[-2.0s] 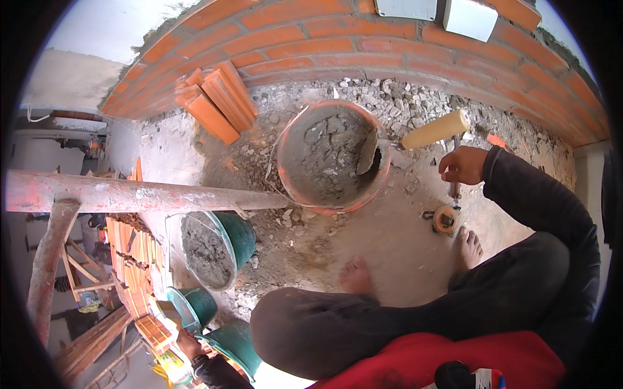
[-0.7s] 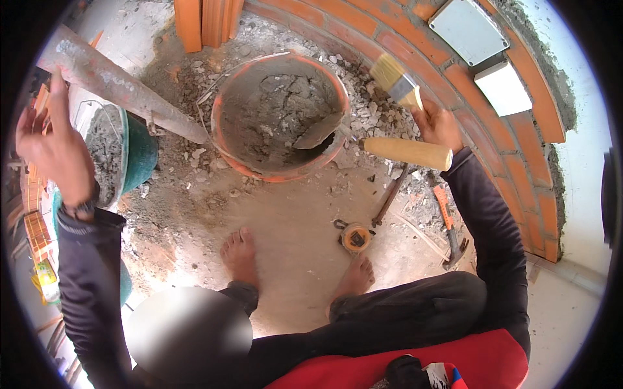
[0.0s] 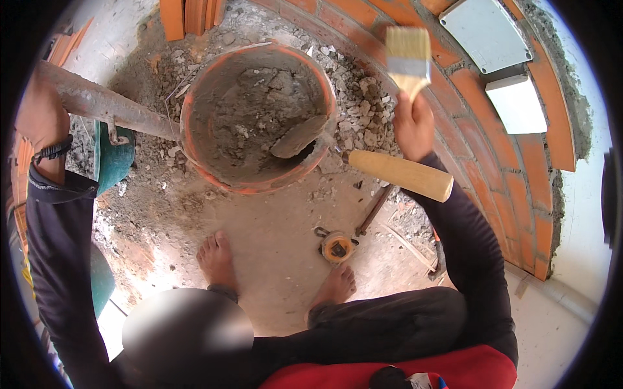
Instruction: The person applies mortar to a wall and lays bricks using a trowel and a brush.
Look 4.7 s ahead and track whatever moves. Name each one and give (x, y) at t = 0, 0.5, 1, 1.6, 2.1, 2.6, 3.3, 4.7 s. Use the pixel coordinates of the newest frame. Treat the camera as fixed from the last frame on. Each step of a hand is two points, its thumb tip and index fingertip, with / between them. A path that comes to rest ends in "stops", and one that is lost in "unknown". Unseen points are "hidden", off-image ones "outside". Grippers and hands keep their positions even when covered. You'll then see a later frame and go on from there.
wide wooden-handled paintbrush: (409, 71) (369, 29) (366, 35) (353, 19) (343, 12) (354, 21) (339, 14) (385, 45)
right hand: (403, 94)/(397, 98) (354, 43)/(346, 53) (350, 50)/(344, 55) (342, 34)/(337, 38) (333, 27)/(329, 33) (347, 37)/(343, 39) (327, 32)/(326, 37) (369, 61)/(365, 65)

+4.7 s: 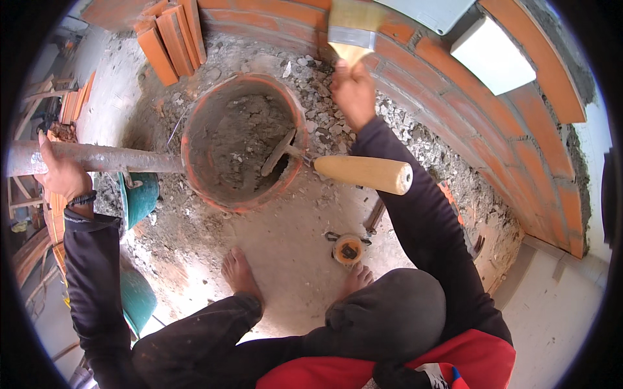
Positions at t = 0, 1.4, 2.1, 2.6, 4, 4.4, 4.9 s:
wide wooden-handled paintbrush: (351, 41) (351, 41) (482, 130) (472, 126) (411, 145) (355, 128) (294, 142)
orange mortar bucket with trowel: (243, 142) (243, 142) (243, 142) (243, 142) (211, 200) (155, 298) (164, 347)
left hand: (54, 157)/(43, 132) (54, 159)/(43, 135) (55, 157)/(45, 133) (57, 148)/(45, 126) (115, 188)/(118, 220) (85, 312)/(99, 332) (130, 349)/(140, 362)
right hand: (340, 62)/(339, 66) (339, 64)/(339, 72) (457, 132)/(447, 138) (449, 129)/(441, 136) (399, 165)/(396, 174) (356, 154)/(352, 153) (342, 153)/(322, 143)

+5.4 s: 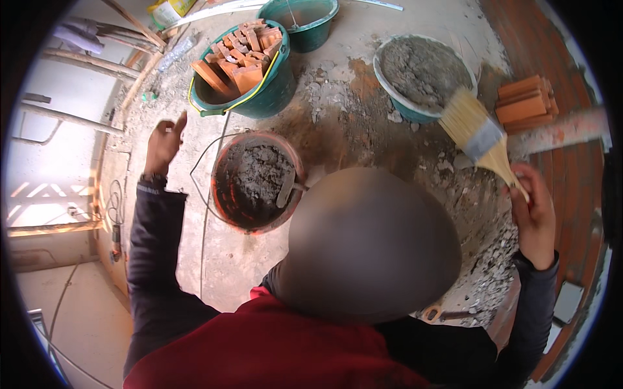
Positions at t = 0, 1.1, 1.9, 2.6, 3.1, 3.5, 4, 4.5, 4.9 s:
wide wooden-handled paintbrush: (486, 144) (328, 14) (439, 87) (523, 221) (532, 250) (538, 276) (541, 264) (533, 292) (518, 318)
left hand: (186, 115)/(179, 132) (188, 99)/(189, 106) (182, 105)/(189, 114) unknown
right hand: (514, 190)/(512, 169) (323, 7)/(330, 7) (463, 117)/(450, 126) (524, 240)/(523, 246) (520, 268)/(512, 268) (526, 280)/(520, 274) (529, 269)/(522, 262) (521, 295)/(514, 289) (510, 317)/(504, 307)

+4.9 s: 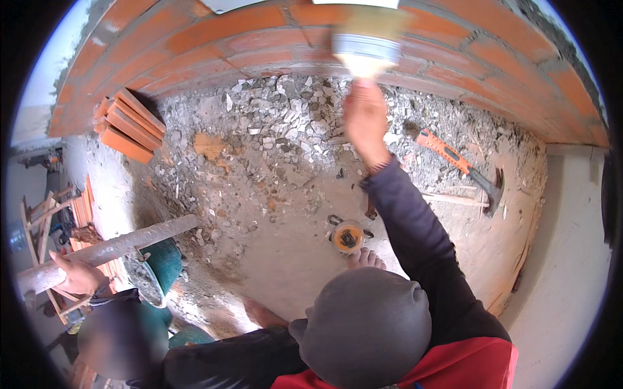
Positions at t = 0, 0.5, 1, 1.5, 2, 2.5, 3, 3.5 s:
wide wooden-handled paintbrush: (367, 51) (380, 52) (425, 69) (212, 65) (202, 58) (349, 73) (437, 149) (361, 167)
left hand: (55, 251)/(56, 255) (55, 243)/(60, 250) (163, 344)/(179, 319) (172, 346)/(196, 325) (169, 358)/(178, 326) (211, 267)/(205, 267) (259, 145)/(257, 143) (342, 201)/(371, 196)
right hand: (364, 79)/(350, 95) (368, 77)/(348, 90) (407, 92)/(396, 96) (222, 84)/(231, 89) (213, 83)/(215, 85) (349, 104)/(345, 117) (444, 183)/(441, 188) (370, 217)/(368, 216)

